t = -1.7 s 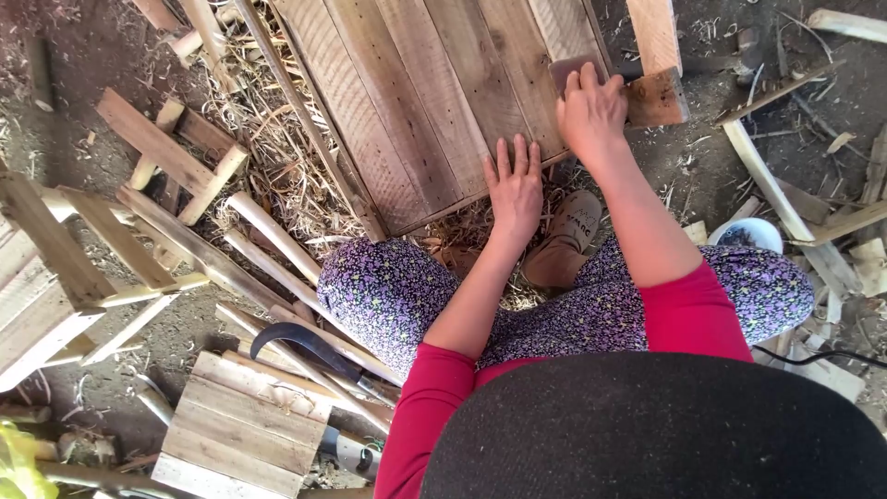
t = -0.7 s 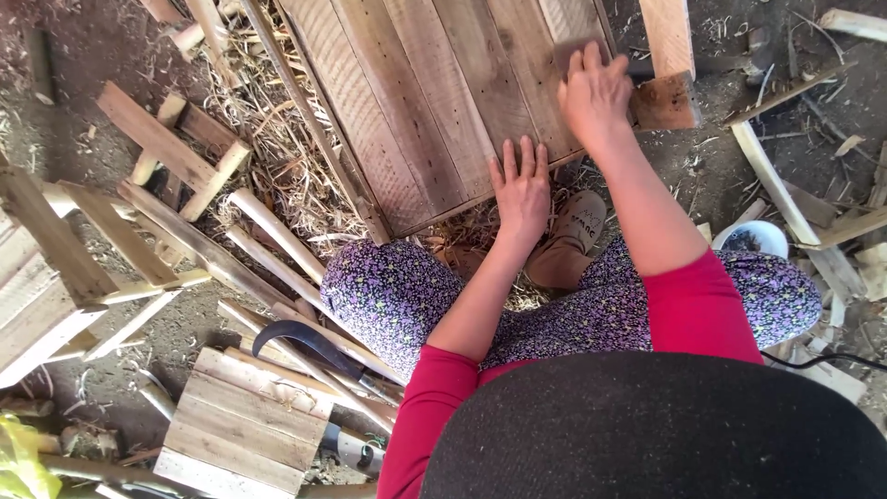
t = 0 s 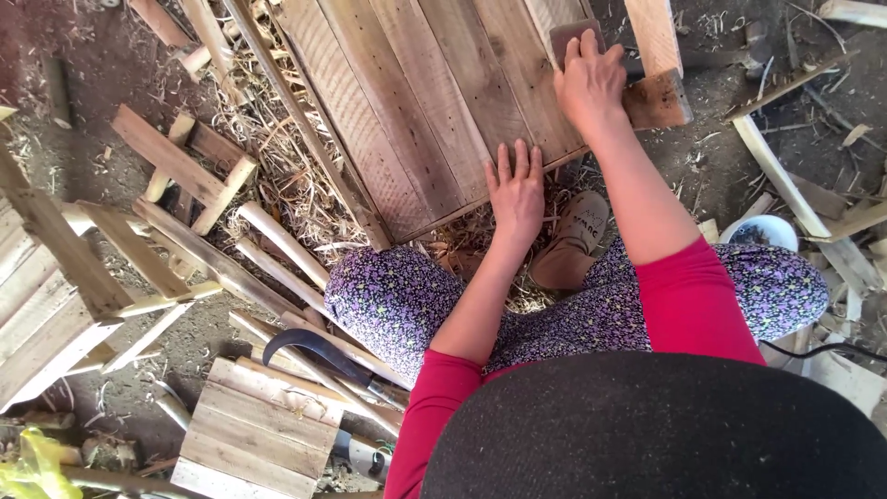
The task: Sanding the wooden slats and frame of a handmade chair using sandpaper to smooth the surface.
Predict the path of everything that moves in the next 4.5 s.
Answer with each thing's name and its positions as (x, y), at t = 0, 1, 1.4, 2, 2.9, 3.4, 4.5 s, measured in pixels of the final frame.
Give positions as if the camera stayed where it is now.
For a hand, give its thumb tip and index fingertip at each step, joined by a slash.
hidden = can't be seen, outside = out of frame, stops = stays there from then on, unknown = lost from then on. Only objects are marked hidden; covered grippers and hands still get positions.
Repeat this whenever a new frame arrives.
brown sandpaper piece: (574, 43) (589, 92) (641, 160) (671, 77) (414, 178) (334, 176) (273, 119)
left hand: (534, 180)/(533, 148) (531, 177)/(536, 144) (536, 179)/(528, 146) (595, 172)/(594, 119) (289, 187)/(310, 196) (328, 218)/(325, 196) (341, 227)/(323, 203)
right hand: (564, 70)/(579, 43) (571, 109)/(587, 83) (639, 192)/(642, 156) (653, 103)/(670, 69) (421, 200)/(404, 169) (349, 210)/(330, 189) (289, 143)/(266, 130)

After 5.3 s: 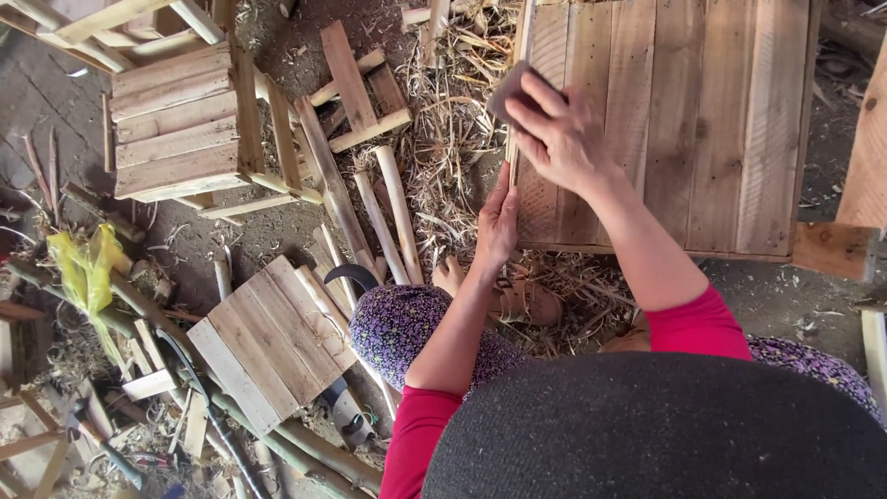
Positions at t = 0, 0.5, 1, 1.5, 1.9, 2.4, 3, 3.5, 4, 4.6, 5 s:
brown sandpaper piece: (520, 94) (552, 149) (555, 145) (562, 127) (561, 143) (555, 156) (548, 195) (551, 178) (540, 186) (540, 173) (540, 168)
right hand: (515, 122)/(506, 106) (540, 170)/(547, 149) (542, 169)/(548, 148) (549, 152)/(558, 124) (552, 166)/(557, 146) (541, 180)/(550, 154) (558, 223)/(545, 199) (533, 194)/(544, 172) (544, 202)/(529, 186) (524, 186)/(526, 164) (521, 184)/(524, 163)

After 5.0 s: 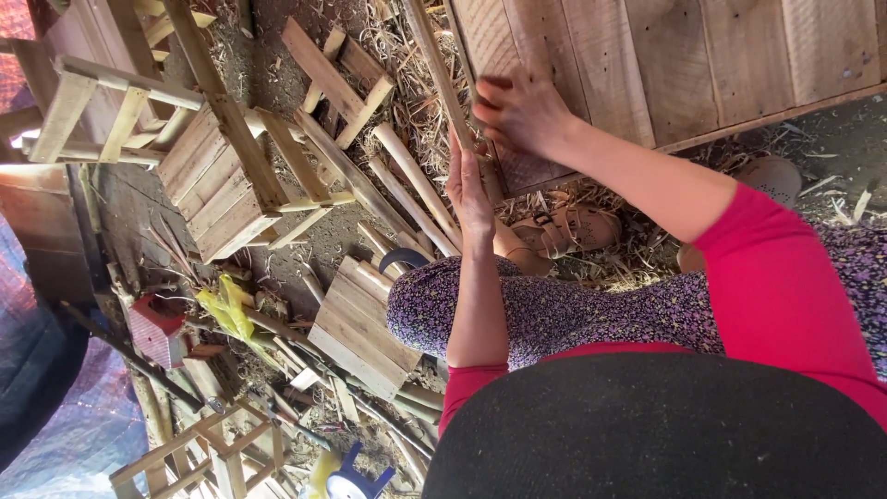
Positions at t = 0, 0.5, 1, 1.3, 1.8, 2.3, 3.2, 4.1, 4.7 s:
brown sandpaper piece: (496, 98) (485, 58) (476, 39) (476, 46) (465, 3) outside (500, 112) (502, 125) (515, 167)
right hand: (483, 127)/(476, 102) (467, 86)/(466, 63) (457, 76)/(460, 46) (461, 75)/(459, 48) (451, 33)/(448, 8) (439, 12)/outside (503, 143)/(481, 116) (493, 155)/(486, 131) (513, 192)/(504, 167)

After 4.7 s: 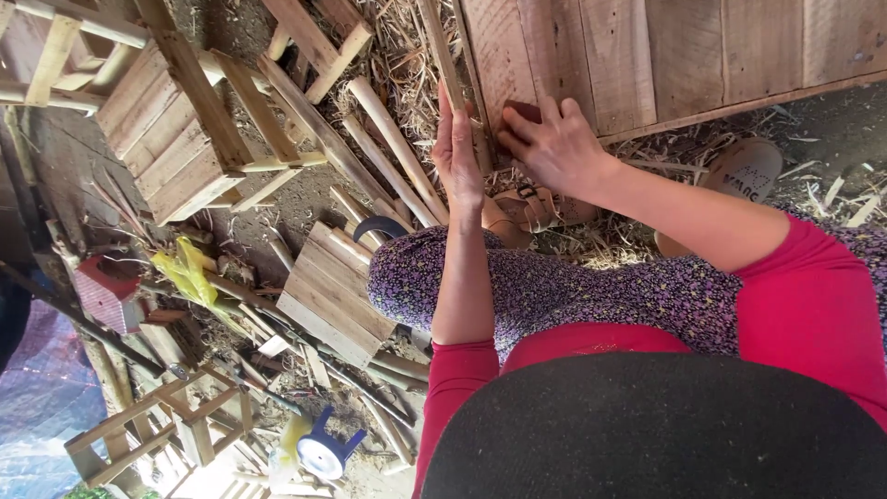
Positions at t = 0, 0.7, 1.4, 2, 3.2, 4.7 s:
brown sandpaper piece: (518, 123) (529, 108) (518, 114) (529, 113) (518, 55) (511, 34)
left hand: (461, 116)/(443, 84) (462, 117)/(444, 84) (460, 116)/(442, 81) (459, 118)/(442, 84) (461, 125)/(444, 89) (466, 134)/(447, 97)
right hand: (514, 152)/(506, 123) (538, 142)/(517, 102) (527, 148)/(507, 120) (533, 147)/(515, 110) (511, 91)/(509, 55) (498, 76)/(498, 33)

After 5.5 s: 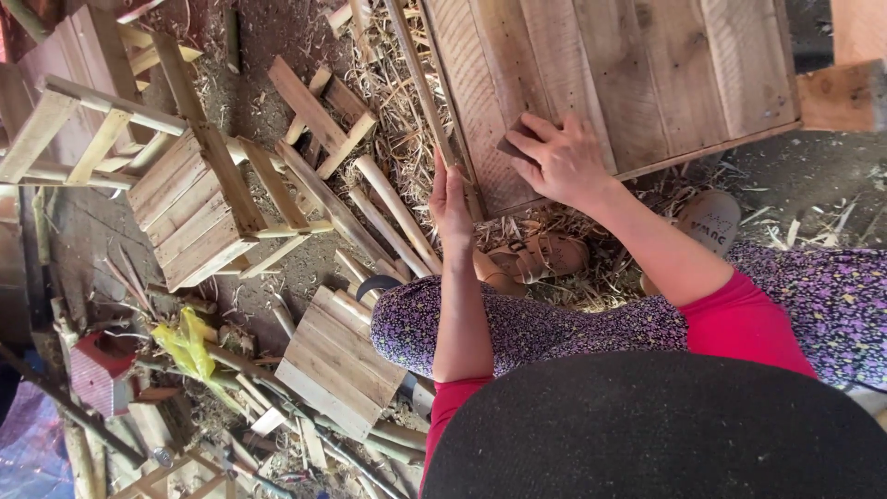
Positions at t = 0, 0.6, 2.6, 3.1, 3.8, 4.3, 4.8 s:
brown sandpaper piece: (520, 141) (587, 157) hidden (627, 76) (597, 117) outside outside
left hand: (456, 168)/(440, 146) (460, 152)/(406, 136) (685, 213)/(719, 136) (600, 183)/(580, 112) (581, 179)/(567, 126) (576, 172)/(573, 128) (568, 175)/(583, 130)
right hand: (514, 154)/(512, 134) (573, 171)/(576, 146) unknown

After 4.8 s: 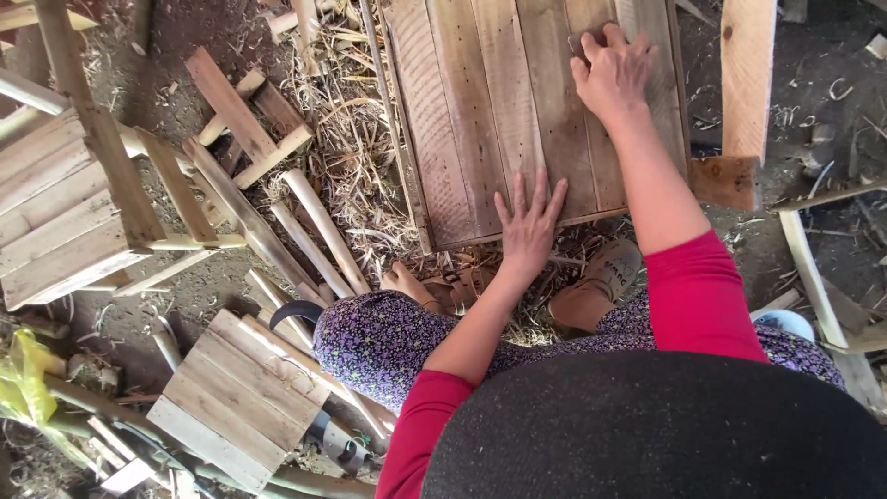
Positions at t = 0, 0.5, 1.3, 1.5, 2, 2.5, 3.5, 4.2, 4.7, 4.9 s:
brown sandpaper piece: (592, 42) (587, 4) outside outside outside outside (679, 171) (679, 153) (677, 147) (676, 135)
left hand: (541, 221)/(561, 182) (541, 223)/(561, 183) (537, 223)/(561, 185) (541, 224)/(563, 186) (536, 224)/(564, 185) (541, 222)/(566, 185) (548, 214)/(578, 168) (547, 214)/(579, 171) (578, 221)/(578, 180) (611, 276)/(603, 260)
right hand: (580, 60)/(587, 39) (574, 22)/(584, 2) (611, 3)/outside outside outside (631, 10)/outside (656, 183)/(673, 159) (655, 161)/(679, 141) (654, 155)/(677, 136) (654, 148)/(677, 126)

